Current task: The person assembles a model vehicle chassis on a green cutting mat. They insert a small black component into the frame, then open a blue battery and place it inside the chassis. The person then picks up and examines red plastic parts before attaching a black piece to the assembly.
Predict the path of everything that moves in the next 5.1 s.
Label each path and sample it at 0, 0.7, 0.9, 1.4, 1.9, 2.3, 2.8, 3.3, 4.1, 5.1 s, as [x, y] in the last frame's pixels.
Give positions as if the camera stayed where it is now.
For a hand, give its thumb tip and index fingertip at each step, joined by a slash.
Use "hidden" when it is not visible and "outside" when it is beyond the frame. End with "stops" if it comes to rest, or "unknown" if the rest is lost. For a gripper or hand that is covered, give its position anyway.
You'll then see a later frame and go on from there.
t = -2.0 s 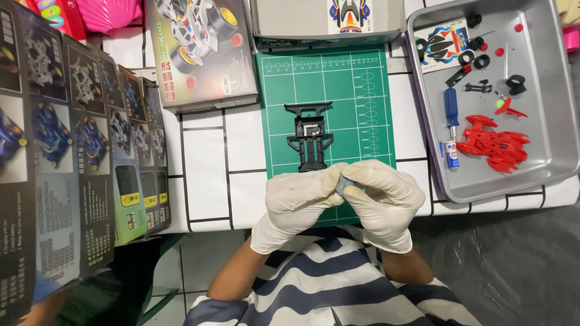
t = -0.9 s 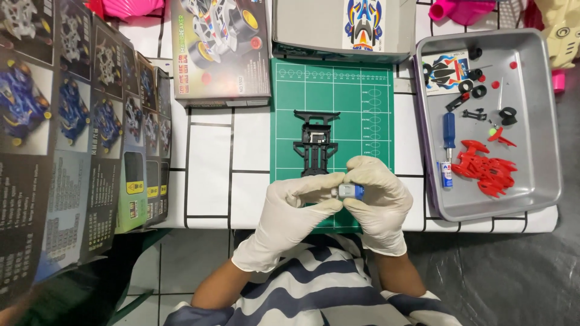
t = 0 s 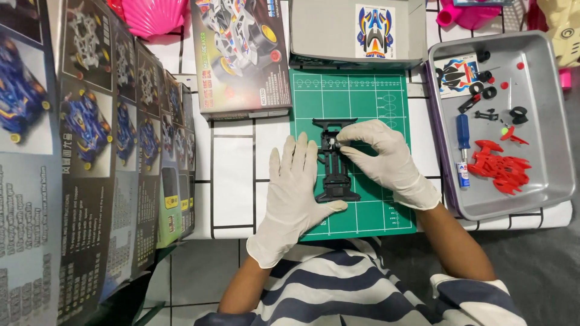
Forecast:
small black wheel: [519, 120] [519, 120] [519, 120] [519, 120] [519, 120] [519, 120] [519, 120] [519, 120] hidden [538, 118]
left hand: [348, 207]/[314, 141] [346, 204]/[317, 141] [346, 203]/[317, 142] [347, 203]/[317, 141] [348, 203]/[317, 140] [348, 204]/[317, 141] [342, 203]/[311, 140] [350, 229]/[300, 137] [352, 232]/[315, 136] [353, 233]/[321, 138]
right hand: [341, 147]/[338, 140] [337, 144]/[338, 147] [336, 145]/[337, 148] [336, 145]/[336, 147] [358, 147]/[347, 140] [366, 151]/[345, 147] [368, 157]/[354, 138] [523, 135]/[515, 118] [523, 124]/[510, 126] [539, 118]/[531, 112]

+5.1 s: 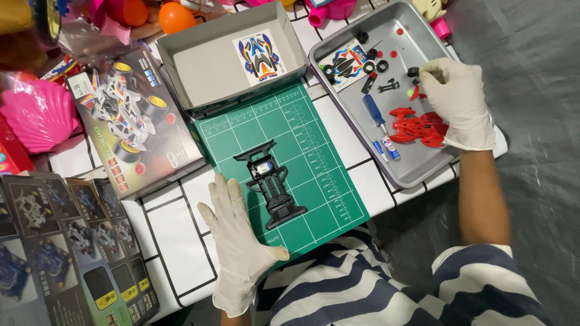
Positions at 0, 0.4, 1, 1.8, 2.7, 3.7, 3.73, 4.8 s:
small black wheel: [418, 81] [399, 95] stops
left hand: [293, 255]/[231, 179] [293, 254]/[233, 178] [305, 249]/[235, 179] [301, 228]/[235, 177] [302, 232]/[242, 177] stops
right hand: [427, 76]/[419, 73] [417, 80]/[413, 67] [404, 98]/[398, 88] [401, 99]/[391, 97] [404, 95]/[397, 85] [408, 94]/[400, 87] [407, 97]/[399, 91] [393, 81]/[383, 83]

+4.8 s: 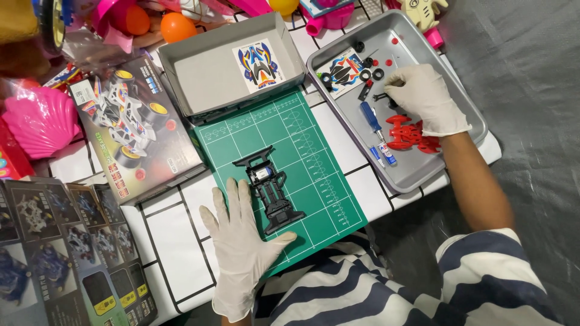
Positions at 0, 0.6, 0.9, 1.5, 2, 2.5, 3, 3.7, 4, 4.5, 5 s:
left hand: [300, 235]/[241, 181] [300, 233]/[242, 181] [301, 234]/[242, 180] [300, 233]/[242, 180] [300, 233]/[242, 180] [301, 233]/[243, 181] [300, 233]/[242, 180] [299, 230]/[244, 179] [297, 231]/[238, 183] [293, 255]/[236, 213] [286, 265]/[238, 222]
right hand: [388, 87]/[379, 90] [393, 82]/[389, 72] [405, 72]/[397, 64] [416, 78]/[389, 72] [381, 91]/[373, 92] [391, 85]/[378, 89] [377, 97]/[371, 88] [378, 94]/[369, 84] [388, 80]/[382, 75] [413, 93]/[388, 92] [386, 84]/[375, 78]

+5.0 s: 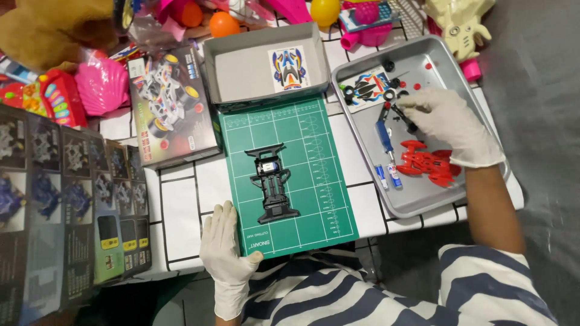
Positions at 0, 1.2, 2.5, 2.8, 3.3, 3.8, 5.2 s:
small red plastic spoiler: [427, 130] [427, 130] [427, 130] [427, 130] [427, 130] [427, 130] [448, 126]
left hand: [264, 257]/[234, 208] [286, 253]/[231, 201] [285, 258]/[228, 199] [278, 254]/[230, 198] [274, 253]/[234, 198] [267, 265]/[232, 201] [262, 259]/[237, 203]
right hand: [405, 110]/[396, 101] [401, 117]/[392, 113] [405, 107]/[399, 102] [412, 98]/[405, 85] [406, 108]/[399, 101] [416, 109]/[411, 105] [450, 134]/[438, 119]

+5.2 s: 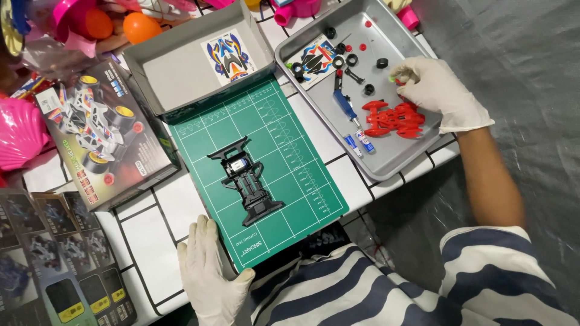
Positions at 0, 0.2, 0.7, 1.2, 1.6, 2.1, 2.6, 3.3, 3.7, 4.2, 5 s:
red plastic car body shell: [394, 120] [394, 120] [394, 120] [394, 120] [395, 119] [395, 113] [292, 123] [216, 177] [228, 178] [241, 189] [212, 151]
small red plastic spoiler: [400, 81] [405, 85] [426, 97] [411, 110] hidden hidden hidden [231, 155] [234, 149] [242, 157] [225, 148]
left hand: [254, 271]/[210, 220] [252, 272]/[208, 221] [250, 271]/[209, 224] [247, 266]/[208, 221] [254, 262]/[210, 221] [251, 266]/[207, 225] [230, 207]/[214, 164] [199, 198]/[204, 187] [233, 198]/[229, 189] [153, 211]/[180, 146] [223, 149]/[214, 126]
right hand: [404, 89]/[388, 77] [406, 93]/[394, 75] [428, 104]/[418, 89] [416, 114]/[404, 110] [402, 134]/[395, 135] [397, 129]/[392, 121] [289, 144]/[287, 143] [229, 156]/[231, 156] [229, 147]/[226, 141] [242, 154]/[240, 152] [231, 138]/[229, 139]

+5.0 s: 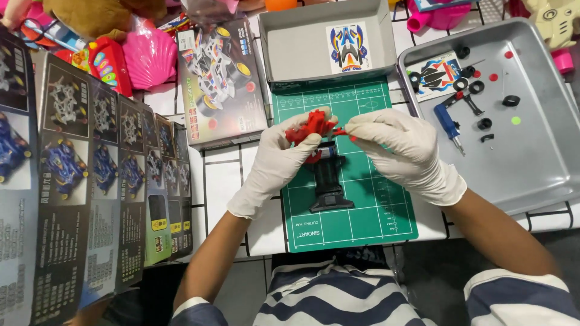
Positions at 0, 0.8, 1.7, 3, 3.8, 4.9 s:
red plastic car body shell: [311, 131] [324, 148] [322, 151] [324, 162] [323, 151] [326, 147]
small red plastic spoiler: [344, 134] [340, 148] [340, 152] [344, 164] [347, 143] [350, 138]
left hand: [332, 134]/[330, 109] [340, 153]/[335, 128] [336, 155]/[331, 140] [337, 164]/[333, 151] [346, 156]/[337, 145] [339, 147]/[336, 140]
right hand: [349, 126]/[350, 127] [335, 142]/[337, 137] [339, 149]/[347, 151] [336, 157]/[340, 161] [334, 146]/[337, 136] [336, 138]/[341, 135]

